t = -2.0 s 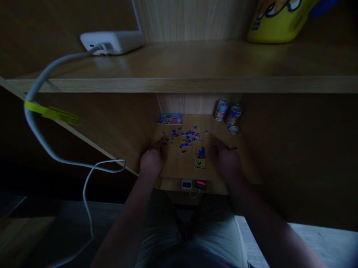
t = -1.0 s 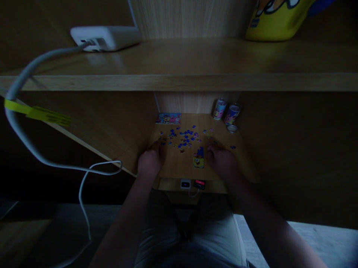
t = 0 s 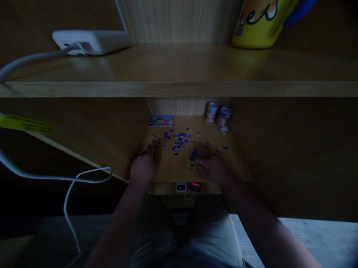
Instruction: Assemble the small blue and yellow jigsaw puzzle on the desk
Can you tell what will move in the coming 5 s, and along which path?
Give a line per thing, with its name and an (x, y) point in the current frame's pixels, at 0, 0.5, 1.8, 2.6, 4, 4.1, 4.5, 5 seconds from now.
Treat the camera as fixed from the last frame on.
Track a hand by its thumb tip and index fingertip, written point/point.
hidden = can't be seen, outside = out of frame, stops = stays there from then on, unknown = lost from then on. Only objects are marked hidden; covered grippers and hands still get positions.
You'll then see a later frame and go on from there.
left hand: (156, 154)/(154, 153) (156, 154)/(154, 153) (157, 154)/(156, 153) (159, 154)/(157, 155) (160, 154)/(157, 155) (160, 154)/(157, 155) (165, 157)/(167, 155) (195, 171)/(198, 163)
right hand: (199, 164)/(195, 164) (199, 163)/(196, 164) (220, 149)/(222, 146) (215, 154)/(215, 155) (194, 149)/(192, 151) stops

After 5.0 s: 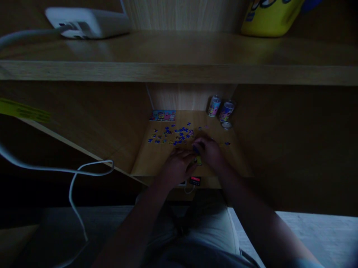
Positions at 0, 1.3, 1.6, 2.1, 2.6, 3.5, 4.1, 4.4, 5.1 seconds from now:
right hand: (195, 144)/(194, 146) (196, 145)/(193, 147) (195, 147)/(193, 150) (211, 135)/(207, 140) (217, 136)/(213, 135) (209, 143)/(213, 143) (225, 143)/(221, 141) (217, 144)/(216, 143) (200, 129)/(202, 130)

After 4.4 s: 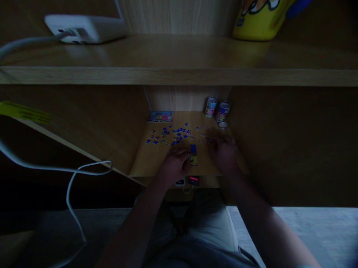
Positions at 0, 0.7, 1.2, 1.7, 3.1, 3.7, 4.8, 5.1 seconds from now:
small blue and pink puzzle piece: (197, 129) (198, 129) (189, 143) (188, 145) (189, 147) (189, 147) hidden hidden
small pink puzzle piece: hidden hidden hidden hidden hidden hidden (206, 148) (192, 148)
left hand: (188, 162)/(195, 158) (190, 164)/(196, 157) (190, 164)/(195, 157) (190, 163)/(197, 157) (183, 155)/(187, 157) (184, 157)/(189, 157) (186, 159)/(191, 159) (187, 160)/(194, 159)
right hand: (214, 143)/(214, 142) (197, 129)/(199, 130) (189, 142)/(189, 143) (188, 143)/(188, 146) (208, 143)/(211, 144) (208, 150)/(204, 147) (206, 150)/(206, 151) (194, 148)/(192, 149)

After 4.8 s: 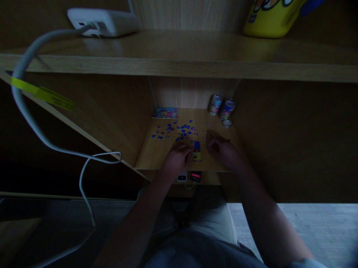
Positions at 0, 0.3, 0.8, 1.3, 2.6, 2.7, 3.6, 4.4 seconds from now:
small pink puzzle piece: (209, 145) (195, 144) (193, 146) (193, 147) hidden hidden hidden hidden
left hand: (189, 155)/(194, 155) (190, 155)/(197, 155) (191, 156)/(196, 157) (190, 157)/(196, 158) (189, 156)/(191, 157) (189, 157)/(190, 158) (189, 157)/(190, 158) (186, 157)/(187, 159)
right hand: (209, 147)/(209, 148) (198, 145)/(195, 146) (194, 146)/(193, 148) (194, 146)/(194, 148) (199, 148)/(194, 150) stops

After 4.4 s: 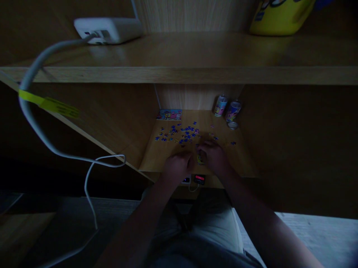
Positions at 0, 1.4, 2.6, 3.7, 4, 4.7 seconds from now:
left hand: (190, 159)/(191, 161) (180, 145)/(180, 144) (180, 144)/(179, 137) (183, 155)/(185, 155) (183, 154)/(185, 155) (183, 151)/(188, 147)

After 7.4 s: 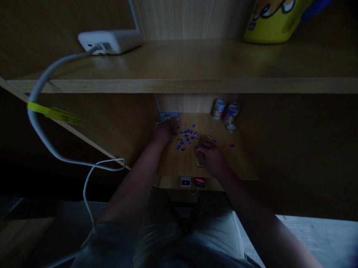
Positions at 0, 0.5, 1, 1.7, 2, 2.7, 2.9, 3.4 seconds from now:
small multicolored puzzle piece: hidden hidden hidden (190, 132) (191, 140) (193, 145) stops

